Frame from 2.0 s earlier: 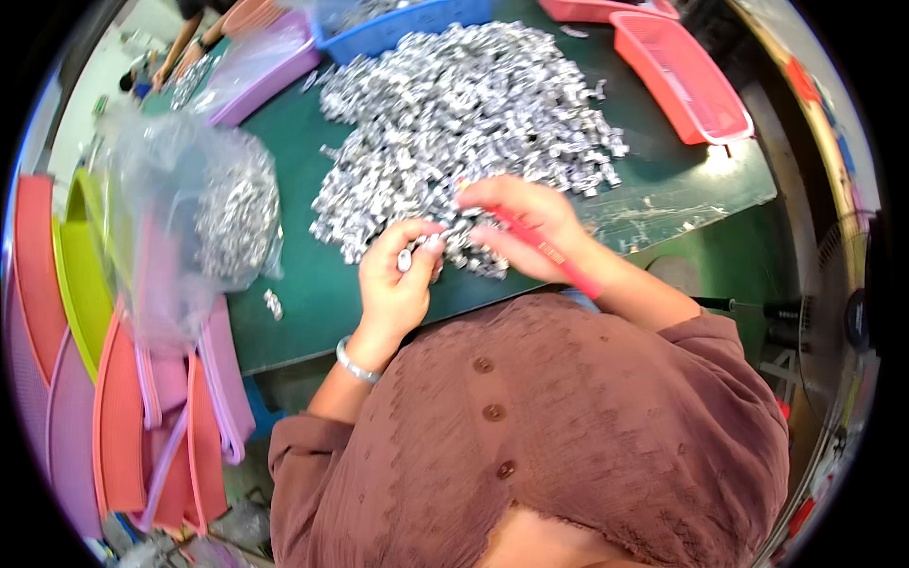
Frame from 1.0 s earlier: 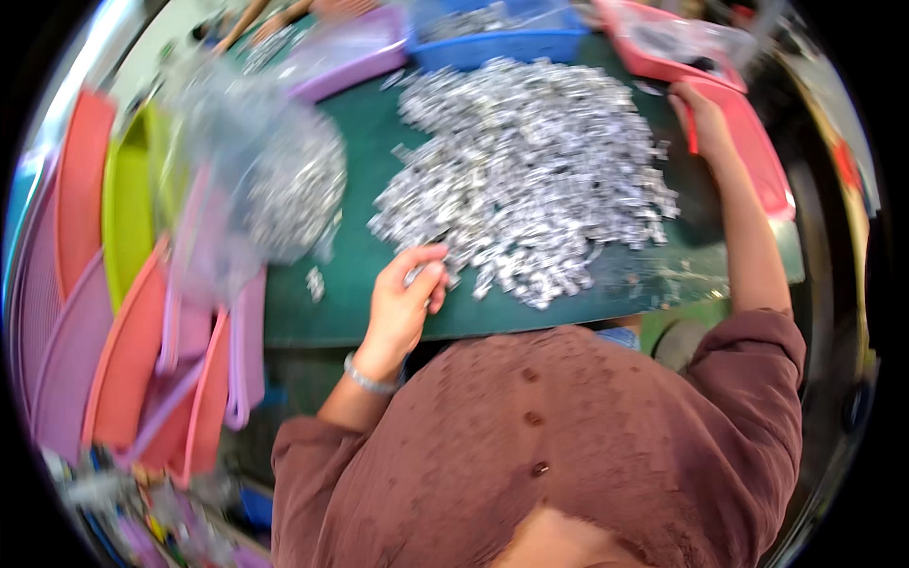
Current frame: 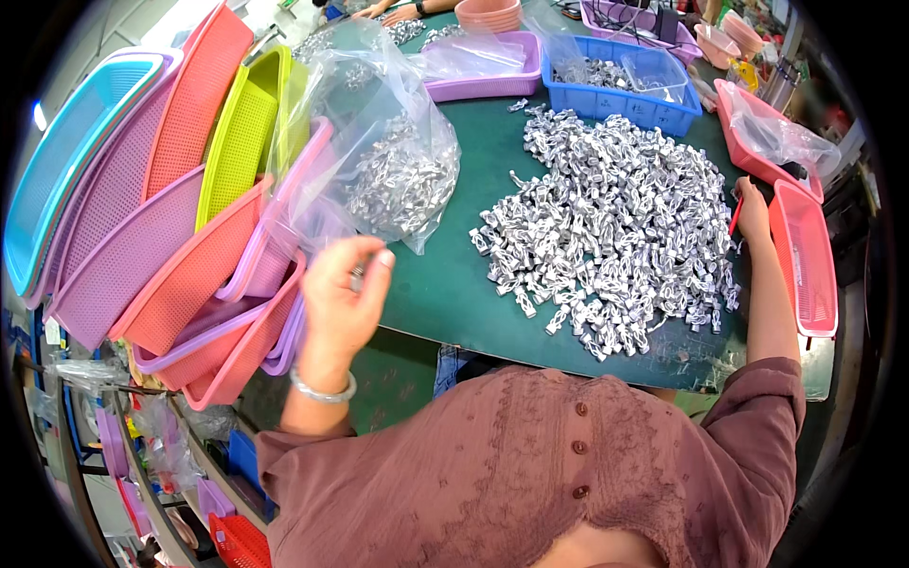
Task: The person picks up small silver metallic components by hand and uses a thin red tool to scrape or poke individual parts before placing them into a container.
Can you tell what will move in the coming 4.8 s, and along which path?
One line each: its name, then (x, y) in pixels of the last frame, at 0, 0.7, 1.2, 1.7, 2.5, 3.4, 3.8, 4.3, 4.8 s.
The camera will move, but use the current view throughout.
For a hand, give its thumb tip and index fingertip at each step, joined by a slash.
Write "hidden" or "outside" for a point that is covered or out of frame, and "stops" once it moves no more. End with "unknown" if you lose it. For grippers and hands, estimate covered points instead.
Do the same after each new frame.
thin red pencil tool: (736, 214) (735, 246) (640, 309) (634, 315) (647, 305) (629, 319) (626, 318) (630, 299) (595, 237)
small silver metal part: hidden hidden (586, 274) (587, 273) (580, 276) (588, 275) (583, 277) (553, 271) (535, 291)
left hand: (383, 257)/(375, 249) (502, 244)/(509, 218) (590, 285)/(592, 271) (587, 282)/(587, 275) (571, 254)/(570, 266) (567, 265)/(590, 255) (564, 262)/(584, 260) (543, 247)/(560, 252) (551, 265)/(556, 264)
right hand: (741, 193)/(740, 190) (703, 221)/(716, 204) (596, 285)/(613, 262) (589, 287)/(601, 270) (606, 282)/(606, 270) (591, 297)/(613, 266) (592, 297)/(611, 267) (616, 271)/(624, 254) (602, 218)/(597, 202)

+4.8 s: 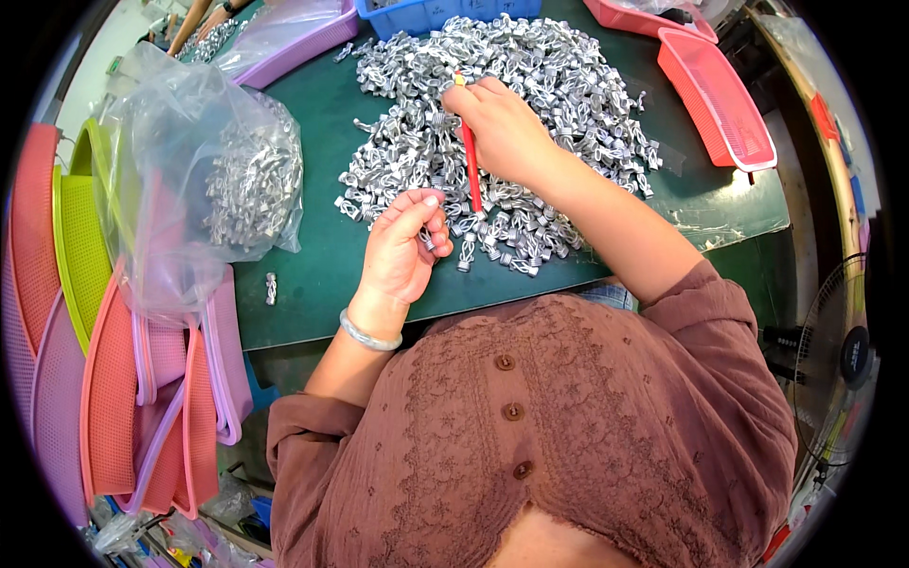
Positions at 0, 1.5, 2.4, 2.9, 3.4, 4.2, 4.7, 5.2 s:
thin red pencil tool: (470, 151) (470, 208) (534, 223) (536, 210) (526, 228) (517, 237) (516, 239) (525, 239)
small silver metal part: (426, 237) (421, 226) (413, 206) hidden hidden hidden hidden hidden
small silver metal part: hidden (424, 176) (451, 195) (460, 195) (459, 193) (418, 224) hidden hidden
left hand: (431, 201)/(437, 198) (416, 180)/(439, 187) (447, 195)/(445, 191) (445, 190)/(445, 197) (436, 186)/(459, 179) (389, 194)/(414, 191) (445, 216)/(448, 205) (474, 224)/(473, 218)
right hand: (470, 127)/(457, 114) (450, 173)/(443, 167) (489, 205)/(489, 183) (488, 195)/(488, 183) (477, 215)/(489, 184) (495, 227)/(497, 203) (498, 217)/(496, 203) (491, 222)/(488, 196)

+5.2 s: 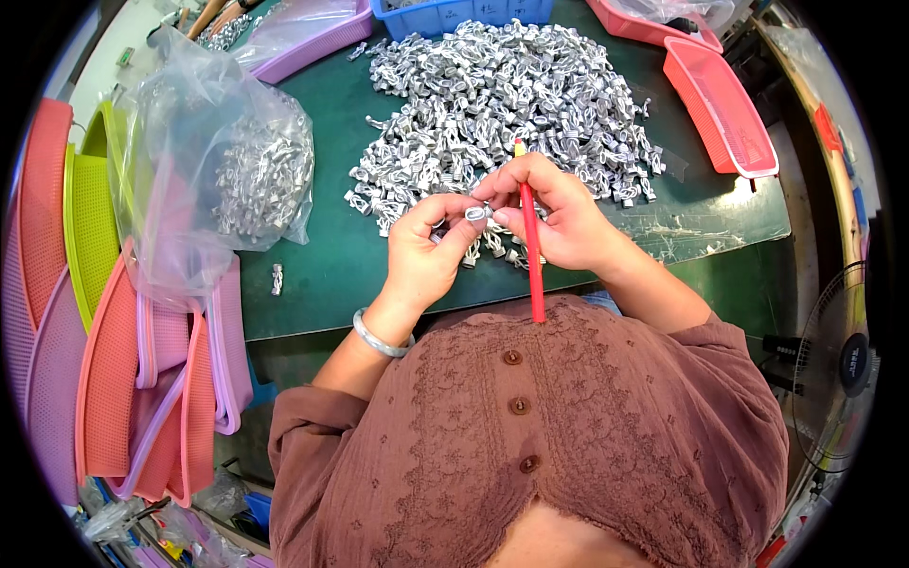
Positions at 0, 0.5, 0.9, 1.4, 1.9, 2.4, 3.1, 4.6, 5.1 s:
small silver metal part: (477, 213) (470, 209) (470, 208) (475, 199) (467, 194) (471, 204) (472, 197) hidden hidden
left hand: (481, 220)/(480, 214) (456, 194)/(472, 203) (459, 193)/(466, 209) (458, 190)/(475, 187) (445, 182)/(463, 181) (446, 187)/(458, 170) (449, 199)/(456, 175) (490, 238)/(486, 226) (457, 195)/(471, 213)
right hand: (498, 216)/(496, 192) (492, 227)/(499, 199) (492, 221)/(502, 194) (487, 207)/(501, 192) (482, 213)/(502, 190) (488, 215)/(507, 186) (494, 212)/(507, 177) (495, 234)/(497, 206) (501, 217)/(498, 193)

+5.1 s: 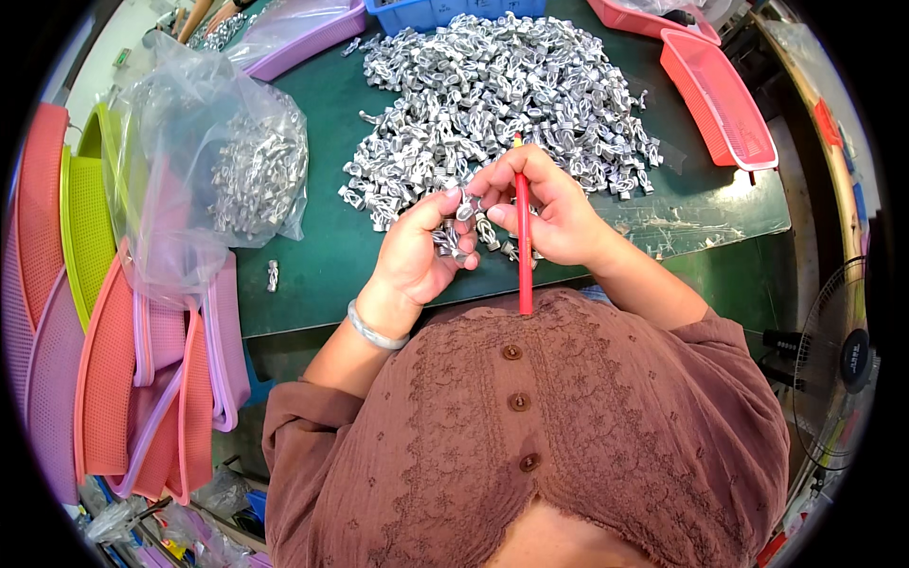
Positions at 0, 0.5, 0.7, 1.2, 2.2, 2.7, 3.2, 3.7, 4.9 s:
thin red pencil tool: (523, 227) (522, 227) (522, 228) (519, 230) (511, 228) (515, 229) (544, 230) (576, 172) (588, 203)
small silver metal part: (464, 207) (464, 202) (461, 204) (461, 204) (460, 202) (462, 205) (455, 204) (452, 202) (73, 147)
left hand: (449, 188)/(463, 206) (449, 186)/(470, 199) (448, 187)/(466, 202) (443, 186)/(460, 198) (463, 206)/(458, 197) (472, 210)/(468, 199) (464, 207)/(461, 195) (459, 202)/(453, 192) (97, 129)/(86, 123)
right hand: (493, 209)/(490, 185) (495, 206)/(495, 184) (495, 207)/(494, 187) (494, 214)/(496, 191) (488, 205)/(495, 184) (489, 208)/(496, 187) (504, 193)/(495, 169) (549, 161)/(483, 160) (529, 172)/(527, 148)

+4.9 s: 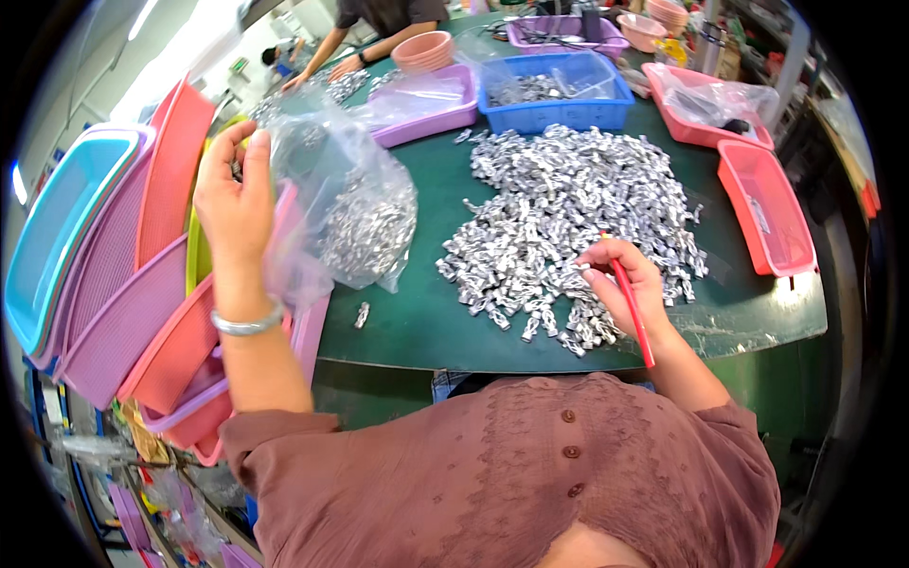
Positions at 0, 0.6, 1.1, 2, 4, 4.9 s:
thin red pencil tool: (631, 304) (608, 293) (575, 83) (579, 59) (543, 297) (513, 316)
small silver metal part: (241, 149) (551, 273) (499, 246) (493, 235) (491, 285) (465, 285)
small silver metal part: hidden hidden hidden (564, 64) (503, 267) hidden
left hand: (268, 148)/(255, 135) (559, 281)/(563, 292) (511, 253)/(521, 257) (503, 237)/(514, 235) (496, 267)/(506, 240) (481, 288)/(498, 294)
right hand: (589, 274)/(589, 255) (566, 266)/(560, 249) (577, 76)/(569, 62) (571, 63)/(565, 48) (507, 262)/(523, 243) (475, 286)/(479, 266)

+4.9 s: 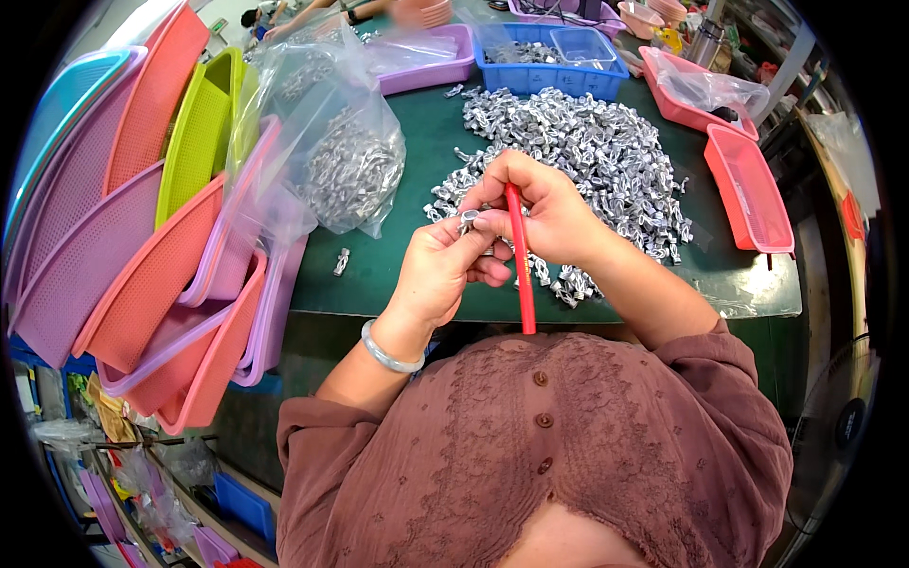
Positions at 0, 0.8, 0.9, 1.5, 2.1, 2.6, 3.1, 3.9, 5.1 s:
thin red pencil tool: (520, 253) (395, 325) (408, 301) (414, 322) (427, 306) hidden hidden hidden hidden
small silver metal part: (467, 220) (206, 469) (176, 468) (147, 351) (146, 292) (152, 274) (156, 274) hidden hidden
left hand: (483, 226)/(499, 233) (213, 478)/(206, 466) (182, 475)/(179, 466) (148, 352)/(152, 349) (147, 292)/(149, 290) (152, 277)/(154, 274) (148, 273)/(153, 271) (145, 284)/(149, 278) (182, 277)/(188, 264)
right hand: (481, 220)/(487, 198) (366, 296)/(363, 286) (384, 275)/(383, 267) (416, 298)/(392, 290) (428, 294)/(410, 288) (428, 300)/(412, 292) (430, 301)/(410, 290) (426, 306)/(407, 293) (417, 304)/(401, 295)

